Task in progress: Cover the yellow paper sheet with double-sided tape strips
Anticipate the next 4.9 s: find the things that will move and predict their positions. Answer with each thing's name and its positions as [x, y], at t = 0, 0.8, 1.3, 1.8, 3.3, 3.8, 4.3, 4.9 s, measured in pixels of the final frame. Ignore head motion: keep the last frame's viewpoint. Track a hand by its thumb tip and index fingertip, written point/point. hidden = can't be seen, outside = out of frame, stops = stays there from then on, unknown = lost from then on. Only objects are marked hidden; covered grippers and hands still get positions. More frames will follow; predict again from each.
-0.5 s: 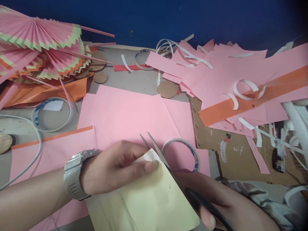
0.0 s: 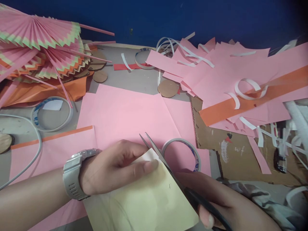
yellow paper sheet: [143, 198] [143, 197] [143, 196] [144, 196] [143, 196] [144, 200] [127, 219] [116, 188]
black-handled scissors: [179, 184] [177, 181] [176, 180] [176, 180] [175, 178] [199, 176] [236, 173] [198, 155]
left hand: [157, 162]/[150, 183] [159, 161]/[151, 184] [158, 157]/[143, 179] [157, 157]/[146, 179] [156, 158]/[145, 180] [157, 166]/[141, 183] [154, 197]/[132, 194] [133, 185]/[134, 153]
right hand: [191, 213]/[158, 192] [185, 221]/[178, 210] [179, 214]/[182, 216] [183, 214]/[182, 211] [179, 216]/[172, 202] unknown

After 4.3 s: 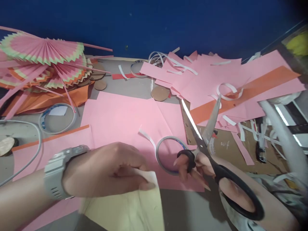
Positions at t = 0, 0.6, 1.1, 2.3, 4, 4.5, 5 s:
yellow paper sheet: [126, 207] [116, 180] [107, 181] [107, 181] [136, 163] [154, 143] [154, 143]
black-handled scissors: [207, 154] [182, 144] hidden [176, 108] stops
double-sided tape roll: [172, 155] [172, 155] [172, 155] [172, 155] [200, 129] [263, 90] [193, 122]
left hand: [148, 182]/[130, 181] [130, 172]/[131, 148] [136, 131]/[148, 120] [144, 126]/[141, 131] [110, 95]/[111, 106] [114, 102]/[113, 108] [111, 101]/[112, 107]
right hand: [209, 168]/[179, 166] [196, 152]/[192, 143] unknown

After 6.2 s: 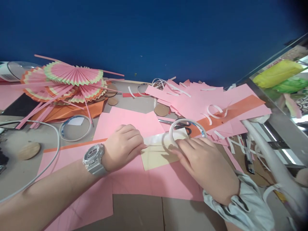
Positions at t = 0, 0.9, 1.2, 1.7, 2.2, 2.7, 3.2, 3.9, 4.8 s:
yellow paper sheet: [163, 150] [169, 149] [170, 149] [163, 151] [162, 156] [162, 156] [164, 158] [161, 153] [162, 149]
double-sided tape roll: [188, 133] [205, 133] [203, 133] [201, 135] stops
left hand: [144, 143]/[140, 147] [151, 150]/[147, 153] [155, 160]/[152, 155] [152, 154]/[151, 159] [152, 140]/[158, 135] [156, 201]/[160, 164] [148, 206]/[153, 163] [147, 204]/[150, 160] [137, 205]/[144, 157]
right hand: [176, 148]/[180, 152] [209, 142]/[206, 141] [205, 145]/[205, 146] [172, 150]/[167, 136] [167, 143]/[165, 148] [198, 126]/[195, 134] [157, 151]/[163, 157] [150, 150]/[153, 156] [150, 151]/[153, 155]

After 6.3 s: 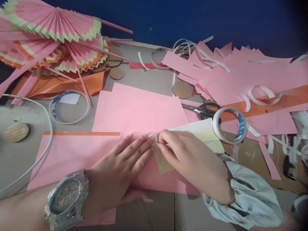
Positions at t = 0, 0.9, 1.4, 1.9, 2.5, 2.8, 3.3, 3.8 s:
right hand: [164, 143]/[166, 150] [168, 144]/[173, 149] [168, 145]/[172, 149] [167, 144]/[172, 150] [167, 142]/[169, 150] [168, 143]/[169, 155] [172, 140]/[178, 148] [172, 140]/[181, 145]

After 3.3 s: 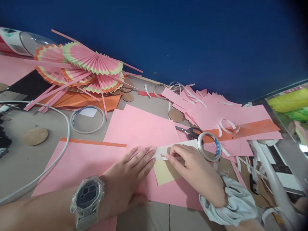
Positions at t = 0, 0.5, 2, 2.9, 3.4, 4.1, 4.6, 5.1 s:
yellow paper sheet: [176, 161] [177, 161] [179, 161] [180, 162] [180, 161] [181, 162] stops
left hand: [152, 199]/[155, 161] [152, 198]/[155, 162] [157, 199]/[161, 158] [156, 200]/[160, 159] [153, 194]/[158, 160] [144, 186]/[155, 162] [147, 184]/[156, 160] [158, 196]/[164, 161]

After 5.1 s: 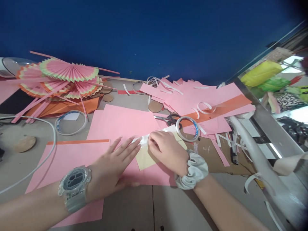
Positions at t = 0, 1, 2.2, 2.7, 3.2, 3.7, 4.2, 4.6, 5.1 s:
yellow paper sheet: [159, 147] [158, 149] [148, 155] stops
left hand: [139, 178]/[143, 147] [140, 180]/[142, 149] [126, 176]/[133, 152] [140, 187]/[140, 149] [140, 191]/[140, 150] [139, 191]/[140, 151] [139, 188]/[140, 150] [137, 184]/[140, 151] [139, 182]/[140, 150]
right hand: [153, 141]/[153, 146] [159, 137]/[159, 140] [180, 122]/[173, 120] [163, 140]/[165, 143] [157, 141]/[167, 144] [157, 140]/[165, 143] stops

